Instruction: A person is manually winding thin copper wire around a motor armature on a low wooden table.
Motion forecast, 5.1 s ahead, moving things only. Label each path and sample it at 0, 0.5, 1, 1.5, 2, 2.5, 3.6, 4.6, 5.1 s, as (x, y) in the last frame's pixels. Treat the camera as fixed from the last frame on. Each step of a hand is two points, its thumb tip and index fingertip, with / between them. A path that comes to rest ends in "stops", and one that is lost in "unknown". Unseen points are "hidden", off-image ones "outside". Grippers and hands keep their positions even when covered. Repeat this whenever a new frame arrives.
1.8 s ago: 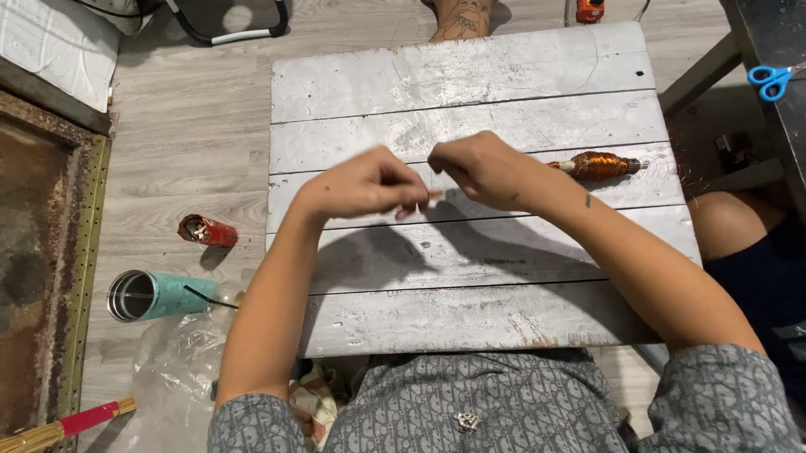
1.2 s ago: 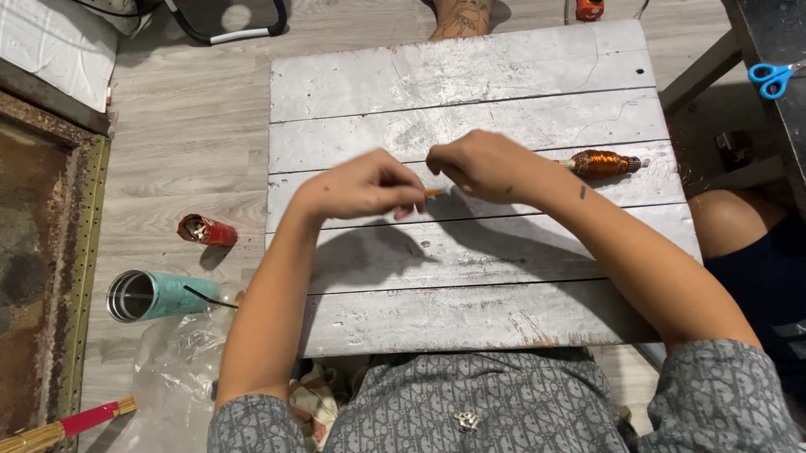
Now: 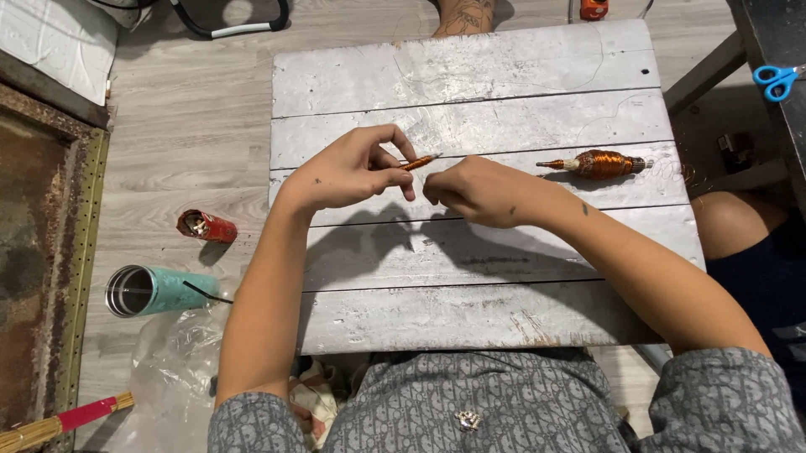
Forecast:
thin metal rod wound with copper wire: (411, 165) (415, 157) (427, 164) (370, 95) (312, 81) (230, 71) (430, 189) (435, 185) (422, 152)
left hand: (404, 180)/(414, 170) (417, 169)/(414, 158) (423, 174)/(430, 171) (376, 97)/(392, 110) (314, 74)/(330, 83) (226, 59)/(241, 66) (428, 196)/(425, 194) (427, 196)/(431, 191) (416, 161)/(418, 157)
right hand: (443, 193)/(439, 204) (441, 175)/(441, 177) (452, 158)/(446, 156) (478, 128)/(458, 105) (503, 100)/(485, 96) (577, 55)/(555, 62) (439, 155)/(432, 161) (444, 146)/(435, 154) (450, 165)/(430, 164)

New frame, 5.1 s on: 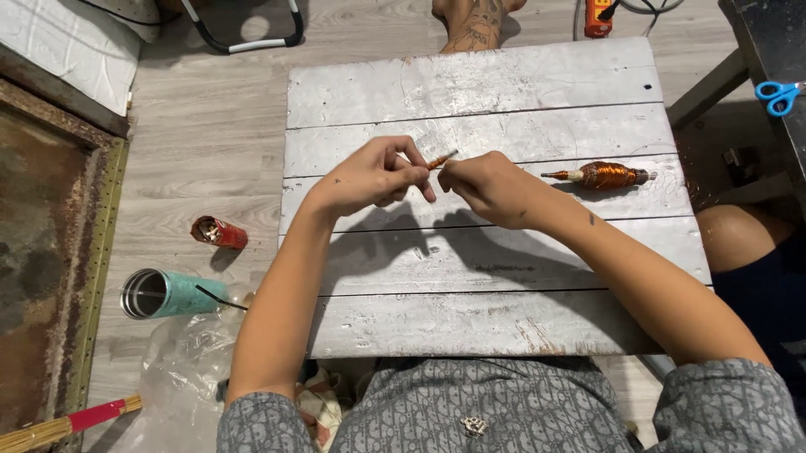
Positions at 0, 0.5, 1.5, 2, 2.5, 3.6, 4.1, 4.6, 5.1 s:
thin metal rod wound with copper wire: (431, 165) (422, 153) (453, 216) (440, 167) (446, 168) (434, 149) (441, 153) stops
left hand: (425, 173)/(427, 169) (419, 161)/(417, 161) (447, 221)/(445, 222) (447, 169)/(442, 170) (440, 176)/(446, 167) (454, 151)/(453, 160) (460, 153)/(457, 164) (457, 150)/(461, 162) (467, 157)/(467, 162)
right hand: (458, 177)/(438, 176) (459, 176)/(454, 180) (466, 173)/(473, 183) (452, 202)/(456, 193) (462, 185)/(465, 191) (489, 158)/(476, 144) (487, 169)/(476, 169) (485, 162)/(476, 159) (478, 166)/(476, 165)

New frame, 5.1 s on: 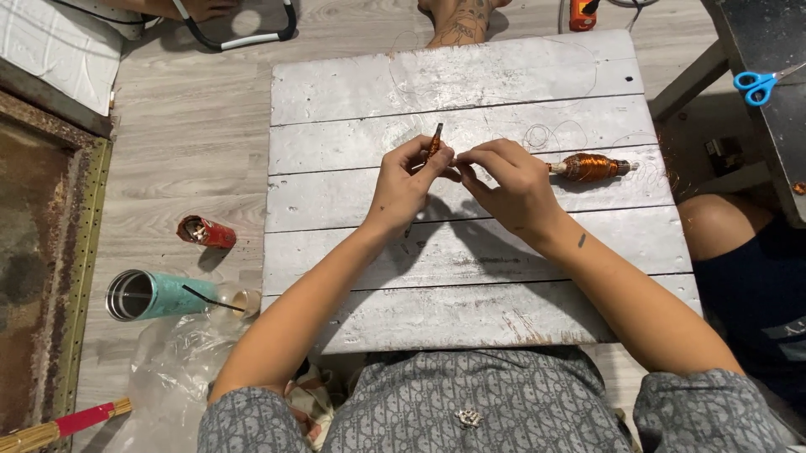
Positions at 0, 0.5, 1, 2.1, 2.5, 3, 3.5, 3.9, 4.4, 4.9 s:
thin metal rod wound with copper wire: (432, 148) (430, 151) (432, 156) (441, 166) (434, 159) (426, 151) (422, 147) (426, 151) (431, 154) (433, 158)
left hand: (452, 149)/(453, 155) (451, 151)/(452, 155) (456, 160)/(457, 161) (458, 167)/(454, 173) (455, 163)/(453, 168) (447, 155)/(450, 159) (440, 147)/(444, 151) (447, 154)/(449, 159) (458, 159)/(457, 160) (457, 161)/(456, 163)
right hand: (464, 159)/(461, 158) (464, 156)/(459, 156) (466, 151)/(458, 151) (468, 168)/(465, 161) (465, 172)/(467, 156) (481, 149)/(476, 147) (472, 158)/(464, 160) (473, 150)/(472, 148) (468, 157)/(470, 156) (470, 157)/(470, 159)

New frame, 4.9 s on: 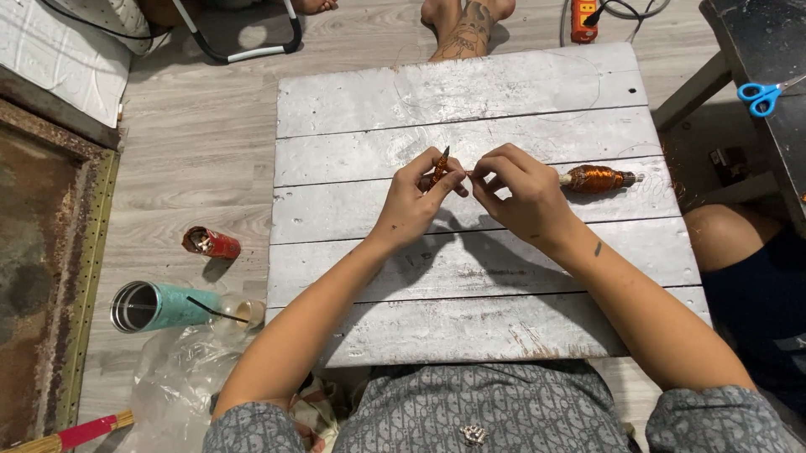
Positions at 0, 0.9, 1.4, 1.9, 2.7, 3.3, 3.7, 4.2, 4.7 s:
thin metal rod wound with copper wire: (438, 170) (445, 176) (447, 176) (436, 162) (419, 155) (396, 137) (383, 129) (375, 127) (393, 134)
left hand: (462, 173)/(461, 175) (465, 181)/(469, 182) (468, 186)/(470, 181) (447, 160)/(461, 167) (433, 154)/(440, 159) (406, 130)/(417, 146) (389, 122)/(403, 138) (382, 118)/(392, 126) (403, 126)/(409, 127)
right hand: (475, 169)/(475, 171) (484, 167)/(476, 171) (493, 155)/(486, 163) (490, 157)/(491, 155) (501, 149)/(490, 145) (517, 158)/(489, 163) (516, 165)/(483, 171) (489, 165)/(469, 137) (497, 163)/(505, 96)

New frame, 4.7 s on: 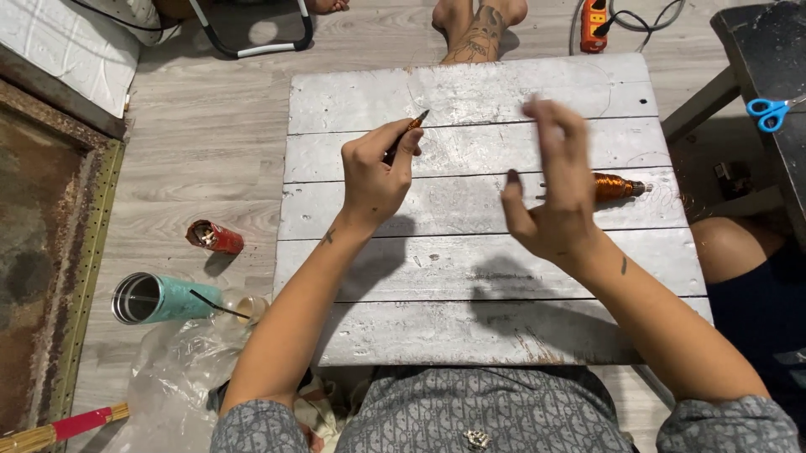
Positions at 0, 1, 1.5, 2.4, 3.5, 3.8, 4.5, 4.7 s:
thin metal rod wound with copper wire: (407, 131) (445, 195) (447, 192) (439, 173) (456, 222) (448, 180) (417, 133) (388, 103)
left hand: (418, 123)/(423, 125) (436, 202)/(448, 182) (439, 188)/(439, 171) (430, 177)/(422, 158) (445, 222)/(445, 201) (439, 186)/(440, 175) (417, 138)/(429, 139) (391, 111)/(403, 121)
right hand: (510, 164)/(525, 97) (474, 189)/(473, 212) (483, 193)/(473, 191) (477, 204)/(455, 208) (478, 198)/(456, 198) (471, 199)/(450, 202) (522, 167)/(509, 105) (558, 155)/(523, 95)

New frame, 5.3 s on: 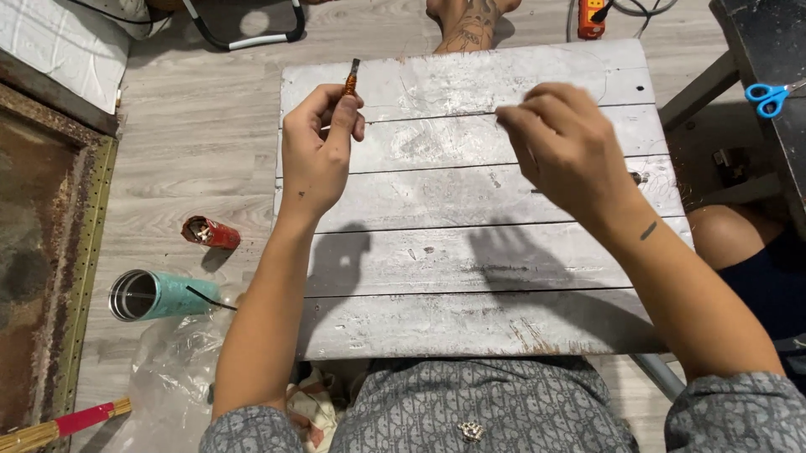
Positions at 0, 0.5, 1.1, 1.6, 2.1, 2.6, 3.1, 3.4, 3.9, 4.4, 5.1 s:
thin metal rod wound with copper wire: (349, 92) (318, 108) (293, 108) (303, 115) (329, 120) (344, 124) (349, 125) (352, 127) (358, 129) (394, 146) (413, 189)
left hand: (353, 100)/(365, 105) (322, 110)/(336, 118) (297, 111)/(309, 117) (308, 116)/(321, 124) (327, 120)/(343, 133) (347, 128)/(356, 140) (352, 132)/(362, 143) (350, 132)/(365, 145) (356, 134)/(363, 133) (392, 153)/(393, 148) (410, 200)/(410, 190)
right hand: (502, 115)/(504, 114) (504, 124)/(501, 122) (532, 97)/(529, 89) (557, 94)/(552, 96) (424, 147)/(417, 127) (693, 32)/(577, 82) (607, 44)/(506, 34) (430, 155)/(419, 133) (428, 149)/(432, 155) (403, 159)/(399, 159) (418, 164)/(416, 170)

